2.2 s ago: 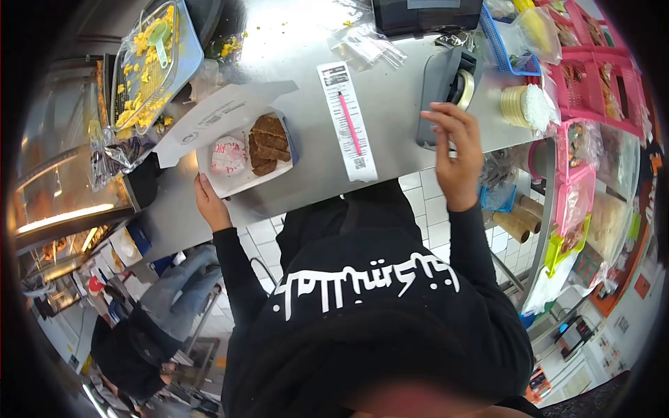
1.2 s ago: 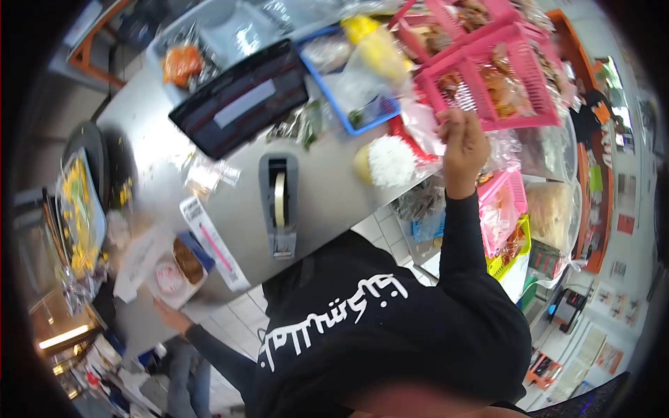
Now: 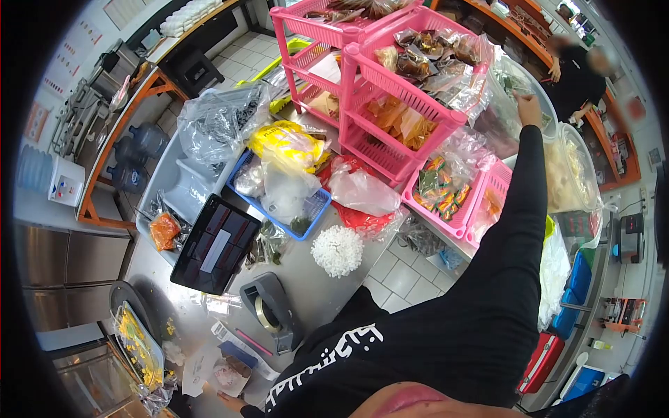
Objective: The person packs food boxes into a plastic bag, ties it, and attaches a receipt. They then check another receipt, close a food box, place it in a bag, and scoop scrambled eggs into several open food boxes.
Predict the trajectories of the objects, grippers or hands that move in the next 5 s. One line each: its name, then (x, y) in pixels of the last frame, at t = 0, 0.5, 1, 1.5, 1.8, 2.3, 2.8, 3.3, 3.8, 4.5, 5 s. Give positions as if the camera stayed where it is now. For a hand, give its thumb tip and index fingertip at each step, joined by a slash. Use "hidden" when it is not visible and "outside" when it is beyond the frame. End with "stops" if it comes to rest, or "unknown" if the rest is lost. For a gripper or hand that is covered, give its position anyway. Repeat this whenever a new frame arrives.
dark sauce packet: (433, 44) (417, 46) (309, 151) (214, 372) (214, 372) (214, 372) (214, 372) (214, 372) (214, 372) (214, 372) hidden
small bag of green vegetables: hidden hidden hidden hidden hidden hidden (541, 108) (537, 79) (253, 354) (212, 388) (212, 388)
left hand: (217, 390)/(218, 389) (218, 391)/(218, 389) (228, 388)/(222, 384) (230, 402)/(227, 396) (217, 406)/(214, 399) (195, 392)/(189, 386) (211, 378)/(203, 375) (214, 387)/(207, 385) (220, 405)/(209, 408) (190, 382)/(183, 381) (216, 401)/(207, 393)
right hand: (515, 90)/(524, 95) (438, 57)/(430, 45) (288, 188)/(276, 164) (187, 392)/(190, 388) (200, 344)/(208, 333) (548, 135)/(545, 124) (555, 99)/(561, 91) (545, 74)/(551, 80) (277, 340)/(254, 346) (195, 368)/(202, 363) (221, 373)/(210, 363)

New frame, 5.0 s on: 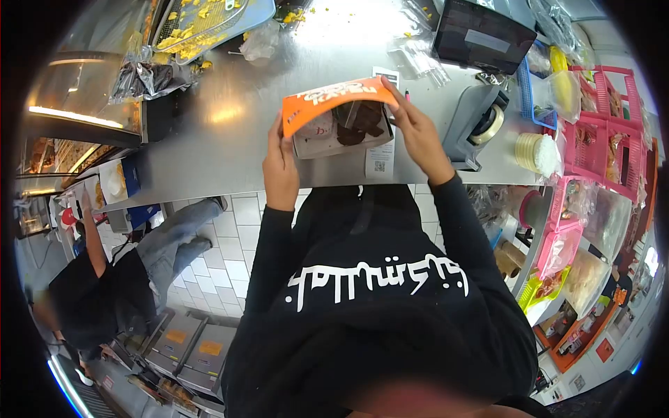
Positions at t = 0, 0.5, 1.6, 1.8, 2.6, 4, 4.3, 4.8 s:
orange Mang Katsu food box: (339, 117) (338, 117) (310, 106) (307, 104) (286, 120) (337, 164) (394, 218) (394, 218)
left hand: (286, 135)/(278, 113) (314, 157)/(296, 121) (288, 147)/(293, 126) (311, 139)/(315, 123) (294, 147)/(294, 134) (337, 164)/(326, 139) (473, 219)/(484, 201) (495, 264)/(509, 253)
right hand: (392, 108)/(385, 83) (389, 145)/(383, 99) (361, 118)/(341, 107) (363, 123)/(348, 107) (459, 181)/(461, 180) (463, 192)/(466, 190) (533, 311)/(540, 309) (509, 327)/(514, 325)

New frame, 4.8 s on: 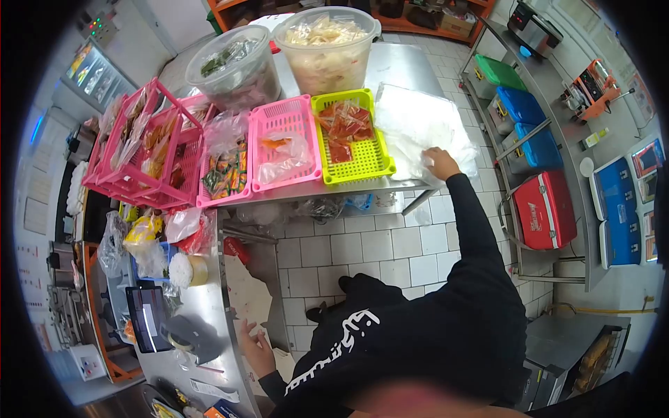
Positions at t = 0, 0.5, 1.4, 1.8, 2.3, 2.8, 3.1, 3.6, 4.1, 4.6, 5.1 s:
large clear plastic bag: (423, 131) (420, 130) (418, 125) (419, 102) (318, 155) (292, 242) (257, 271) (253, 344) (230, 350) (239, 417) outside
left hand: (259, 332)/(245, 320) (274, 330)/(262, 317) (282, 346)/(272, 336) (280, 338)/(271, 329) (273, 289)/(273, 255) (275, 282)/(281, 265) (230, 332)/(234, 330) (266, 338)/(260, 330) (251, 392)/(248, 389) outside outside
right hand: (428, 164)/(424, 155) (415, 130)/(414, 128) (423, 126)/(423, 129) (451, 58)/(450, 63) (332, 125)/(313, 133) (293, 207)/(278, 192) (286, 194)/(286, 193) (263, 357)/(276, 347) (251, 361)/(253, 352) (230, 403)/(230, 396) (213, 416)/(204, 416)

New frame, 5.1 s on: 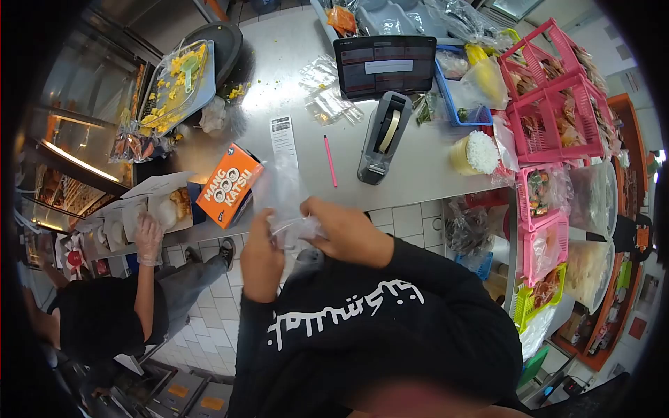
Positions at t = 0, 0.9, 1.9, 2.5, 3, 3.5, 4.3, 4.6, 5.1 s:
orange Mang Katsu food box: (229, 185) (229, 185) (173, 264) (236, 208) (260, 174) (267, 173) (265, 179) (262, 174) (212, 190)
large clear plastic bag: (282, 204) (290, 230) (257, 300) (191, 250) (223, 187) (238, 179) (238, 192) (235, 185) (187, 225)
small clear packet: hidden hidden hidden hidden hidden (504, 130) (530, 130) (476, 35) hidden
left hand: (274, 235)/(270, 214) (232, 273)/(212, 256) (197, 318)/(202, 306) (134, 320)/(122, 292) (141, 242)/(140, 212) (149, 208)/(147, 192) (148, 241)/(146, 224) (160, 240)/(158, 210) (170, 271)/(165, 235)
right hand: (313, 230)/(309, 215) (341, 194)/(319, 174) (204, 283)/(149, 228) (229, 240)/(199, 227) (425, 31)/(410, 40) (500, 145)/(504, 137) (545, 123)/(548, 120) (494, 55)/(490, 40) (250, 230)/(248, 227)

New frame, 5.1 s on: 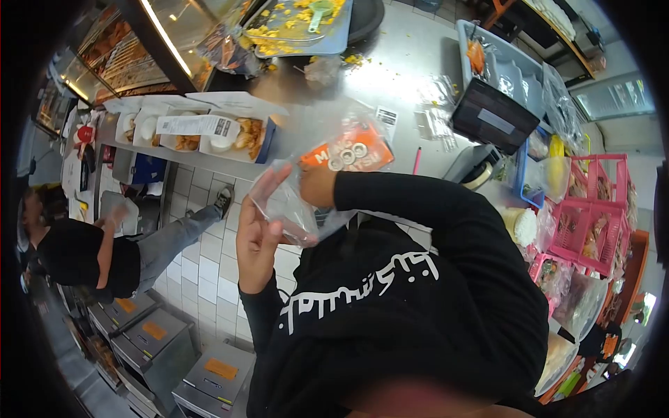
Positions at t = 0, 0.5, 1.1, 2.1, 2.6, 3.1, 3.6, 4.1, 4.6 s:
orange Mang Katsu food box: (348, 154) (341, 154) (350, 154) (388, 183) (454, 149) (315, 172) (324, 176) (333, 176) (340, 162)
large clear plastic bag: (319, 178) (317, 160) (327, 150) (344, 152) (444, 133) (282, 153) (301, 159) (299, 170) (319, 184)
white cable tie: hidden hidden hidden hidden hidden (534, 233) (548, 237) (442, 178) (340, 187)
left hand: (278, 220)/(269, 171) (262, 183)/(259, 171) (263, 181)/(253, 164) (382, 142)/(375, 157) (452, 114)/(455, 112) (309, 160)/(301, 156) (331, 161)/(315, 157) (323, 177)/(314, 176) (327, 195)/(327, 179)
right hand: (316, 197)/(315, 193) (393, 116)/(395, 82) (374, 114)/(387, 77) (413, 192)/(422, 164) (483, 211)/(504, 159) (533, 237)/(537, 234) (555, 237)/(556, 234) (463, 189)/(463, 180) (339, 193)/(336, 188)

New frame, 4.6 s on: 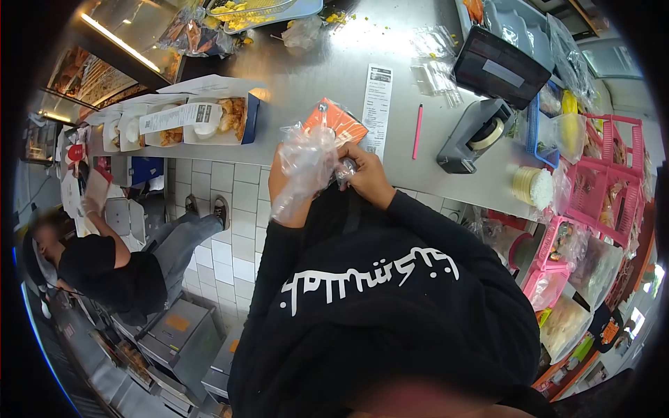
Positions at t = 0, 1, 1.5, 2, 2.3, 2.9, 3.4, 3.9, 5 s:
orange Mang Katsu food box: (332, 131) (325, 140) (327, 140) (322, 143) (317, 120) (326, 128) stops
large clear plastic bag: (311, 157) (291, 163) (304, 159) (292, 149) (312, 144) (304, 139) stops
white cable tie: (334, 159) (319, 140) (320, 128) hidden hidden hidden hidden hidden hidden
long paper receipt: (376, 110) (376, 110) (376, 110) (372, 118) (383, 117) (439, 165) (484, 197) (435, 182) (443, 188)
left hand: (320, 170)/(318, 152) (312, 154)/(307, 143) (314, 161)/(311, 146) (299, 147)/(296, 138) (320, 174)/(318, 163) (436, 163)/(451, 131) (494, 188)/(507, 174) (447, 174)/(449, 173) (463, 174)/(453, 178)
right hand: (334, 165)/(330, 160) (330, 136)/(324, 131) (332, 143)/(328, 141) (375, 143)/(384, 131) (374, 158)/(388, 134) (444, 237)/(439, 239) (463, 242)/(466, 242) (468, 227)/(467, 221) (425, 225)/(419, 224)

